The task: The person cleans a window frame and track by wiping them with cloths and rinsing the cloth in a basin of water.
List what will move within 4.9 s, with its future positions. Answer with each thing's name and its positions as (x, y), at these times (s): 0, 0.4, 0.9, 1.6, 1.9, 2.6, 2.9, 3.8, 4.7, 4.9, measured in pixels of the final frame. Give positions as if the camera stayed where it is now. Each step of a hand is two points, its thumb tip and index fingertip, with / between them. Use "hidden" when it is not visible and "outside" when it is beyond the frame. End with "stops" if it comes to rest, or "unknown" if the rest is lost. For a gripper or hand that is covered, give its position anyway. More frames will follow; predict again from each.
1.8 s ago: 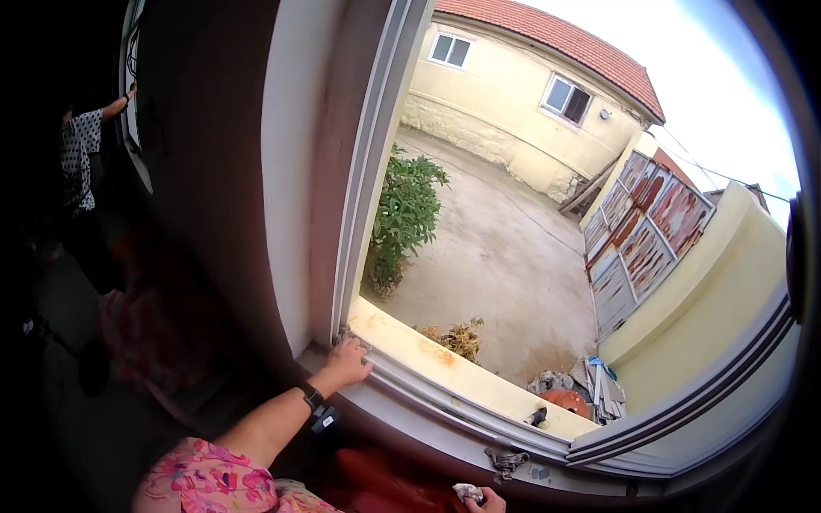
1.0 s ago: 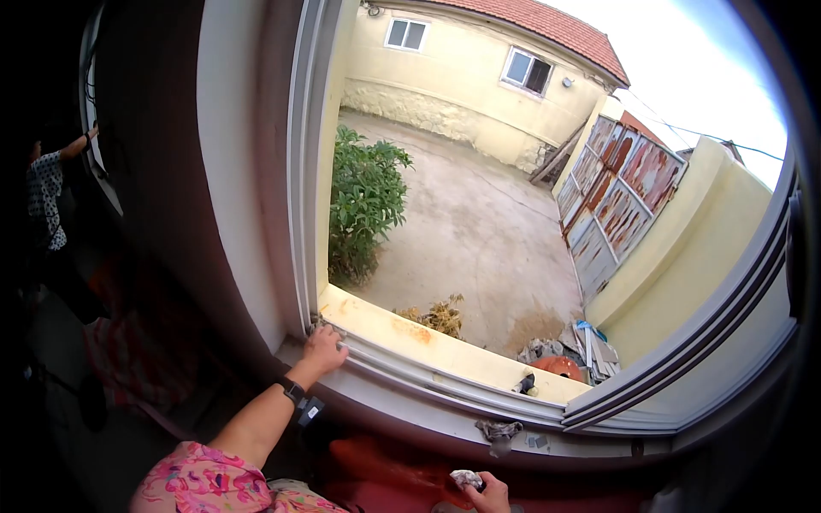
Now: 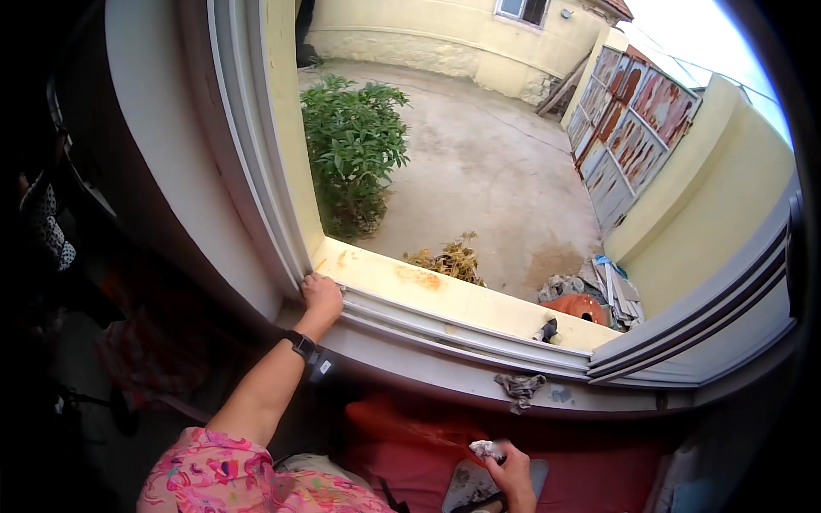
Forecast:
small dirty grey-brown cloth: (331, 285) (334, 287) (337, 290) (342, 292) (344, 293) hidden hidden (424, 320) (328, 285) (329, 285)
left hand: (333, 288)/(324, 285) (358, 297)/(358, 297) (337, 287)/(325, 278) (386, 305)/(382, 304) (359, 294)/(347, 294) (427, 318)/(413, 316) (422, 316)/(419, 316) (427, 320)/(427, 312) (321, 288)/(321, 287) (321, 288)/(320, 287)

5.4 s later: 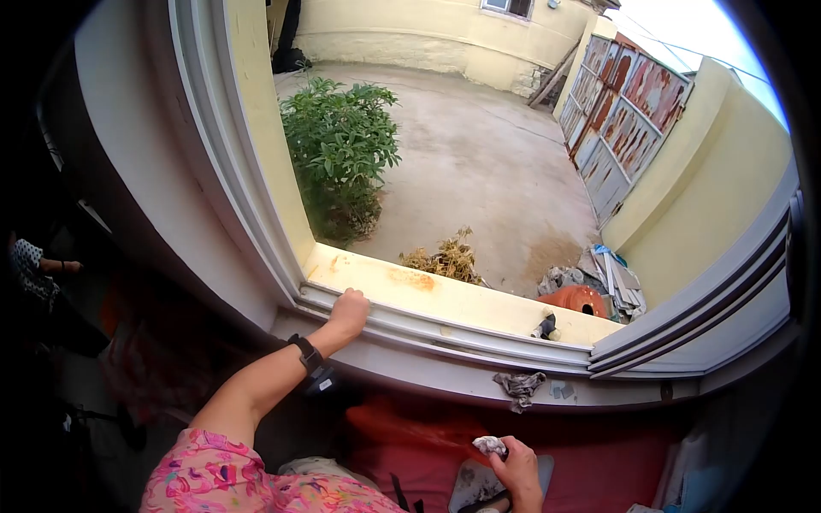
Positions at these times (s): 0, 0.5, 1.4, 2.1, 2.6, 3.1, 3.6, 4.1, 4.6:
small dirty grey-brown cloth: (353, 302) (385, 312) (433, 326) (529, 342) (506, 341) (345, 300) (340, 293) (360, 294) (345, 301)
wadded stained white cloth: (490, 445) (471, 434) (494, 451) (507, 452) (508, 443) (495, 446) (485, 446) (482, 444) (488, 448)
left hand: (357, 308)/(358, 308) (372, 315)/(374, 314) (418, 326)/(418, 327) (520, 341)/(520, 342) (495, 346)/(495, 345) (334, 306)/(336, 306) (330, 288)/(336, 288) (349, 288)/(360, 283) (333, 306)/(340, 297)
right hand: (491, 453)/(499, 444) (474, 441)/(482, 433) (498, 458)/(506, 449) (509, 461)/(517, 451) (511, 452)/(518, 442) (497, 454)/(504, 444) stops

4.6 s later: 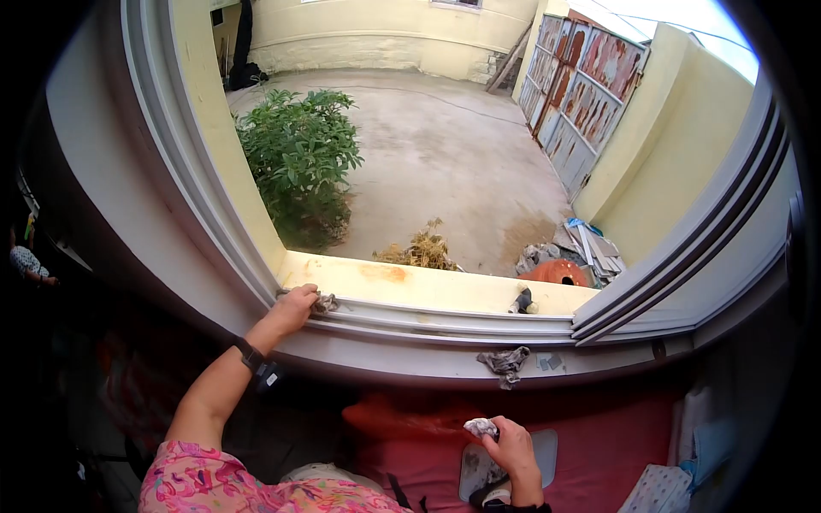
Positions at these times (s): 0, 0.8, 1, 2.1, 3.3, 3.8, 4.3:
small dirty grey-brown cloth: (321, 303) (507, 328) (539, 327) hidden (389, 318) (395, 319) (394, 323)
wadded stained white cloth: (481, 427) (493, 432) (502, 435) (522, 426) (493, 424) stops
left hand: (309, 309)/(315, 299) (499, 332)/(506, 322) (532, 329)/(536, 325) (549, 341)/(546, 341) (378, 318)/(387, 316) (398, 314)/(395, 316) (393, 323)/(394, 314)
right hand: (485, 433)/(493, 424) (497, 440)/(504, 431) (506, 444)/(513, 435) (526, 436)/(534, 429) (497, 431)/(505, 421) stops

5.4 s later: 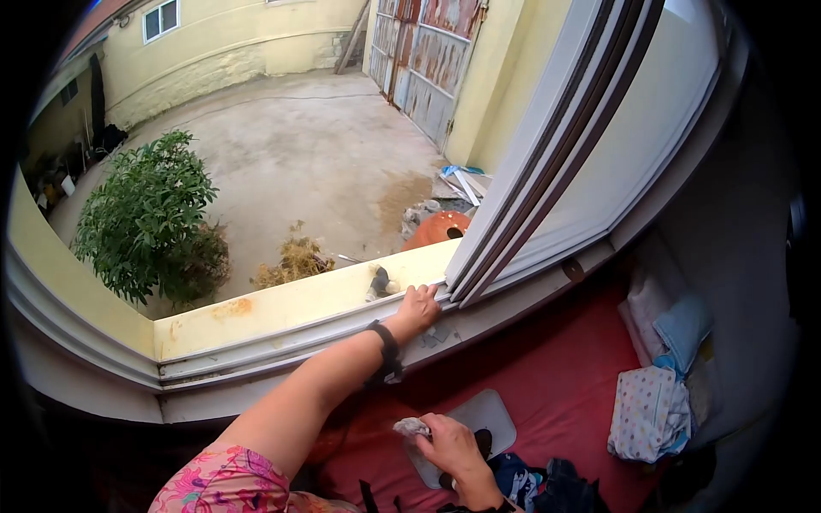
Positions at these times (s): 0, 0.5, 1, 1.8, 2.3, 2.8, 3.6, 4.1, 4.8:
small dirty grey-brown cloth: hidden hidden hidden hidden hidden hidden hidden (162, 395) (172, 412)
wadded stained white cloth: (412, 427) (397, 426) (400, 435) (407, 422) (383, 420) (381, 421) (376, 421) (331, 414) (255, 383)
left hand: (433, 311)/(431, 311) (358, 341)/(362, 335) (392, 323)/(389, 322) (414, 326)/(415, 319) (273, 369)/(272, 367) (227, 372)/(233, 369) (236, 370)/(238, 369) (162, 403)/(161, 396) (168, 418)/(163, 412)
right hand: (417, 435)/(423, 423) (404, 434)/(409, 422) (406, 442)/(411, 429) (412, 430)/(418, 416) (390, 427)/(394, 414) (387, 429)/(393, 415) (383, 428)/(387, 416) (336, 423)/(336, 412) (261, 390)/(258, 375)

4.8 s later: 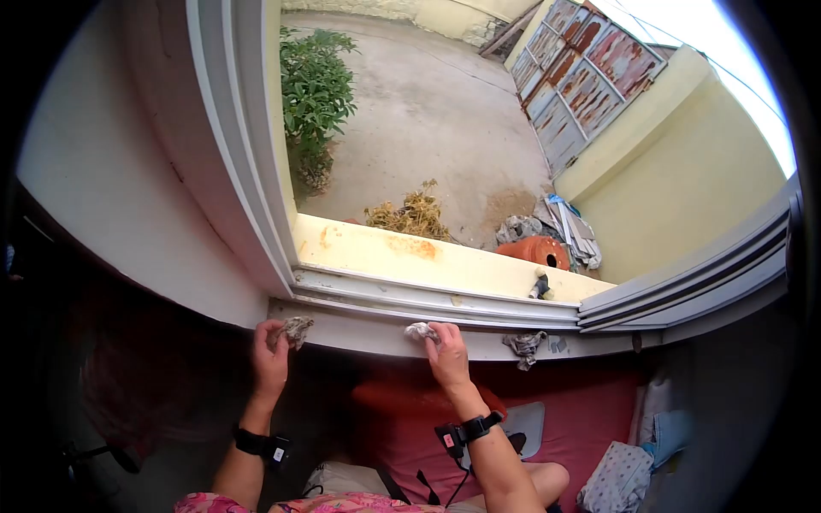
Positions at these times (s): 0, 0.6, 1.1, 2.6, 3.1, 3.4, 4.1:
small dirty grey-brown cloth: (294, 331) (312, 331) (311, 330) (299, 330) stops
crumpled dark grey rag: (525, 346) (525, 346) (524, 347) (335, 285) (339, 287) (314, 289) (359, 300)
left hand: (284, 336)/(280, 327) (298, 336)/(294, 327) (301, 337)/(298, 329) (305, 329)/(300, 321) stops
right hand: (427, 340)/(432, 326) (446, 338)/(451, 335) (526, 342)/(535, 347) (301, 308)/(296, 289) (297, 313)/(300, 293) (318, 309)/(311, 294) (293, 311)/(298, 290)

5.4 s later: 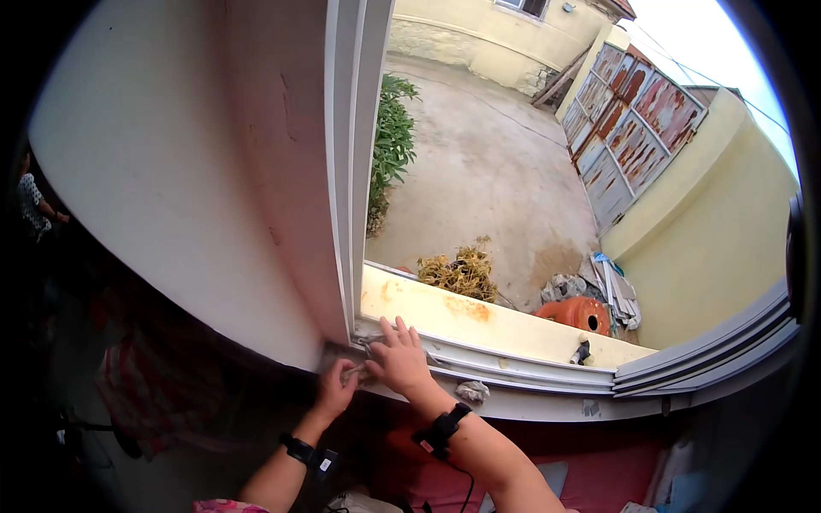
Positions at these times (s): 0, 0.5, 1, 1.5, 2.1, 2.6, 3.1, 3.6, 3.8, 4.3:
crumpled dark grey rag: (391, 346) (414, 354) (385, 343) (373, 339) (415, 353) (416, 355) (415, 354) (430, 356) (419, 355) (434, 359)
right hand: (367, 362)/(372, 347) (349, 361)/(357, 340) (368, 369)/(370, 344) (360, 363)/(366, 345) (353, 362)/(361, 344) (349, 363)/(351, 338) (346, 363)/(353, 342) (366, 366)/(373, 348) (351, 357)/(355, 340) (365, 364)/(369, 347)

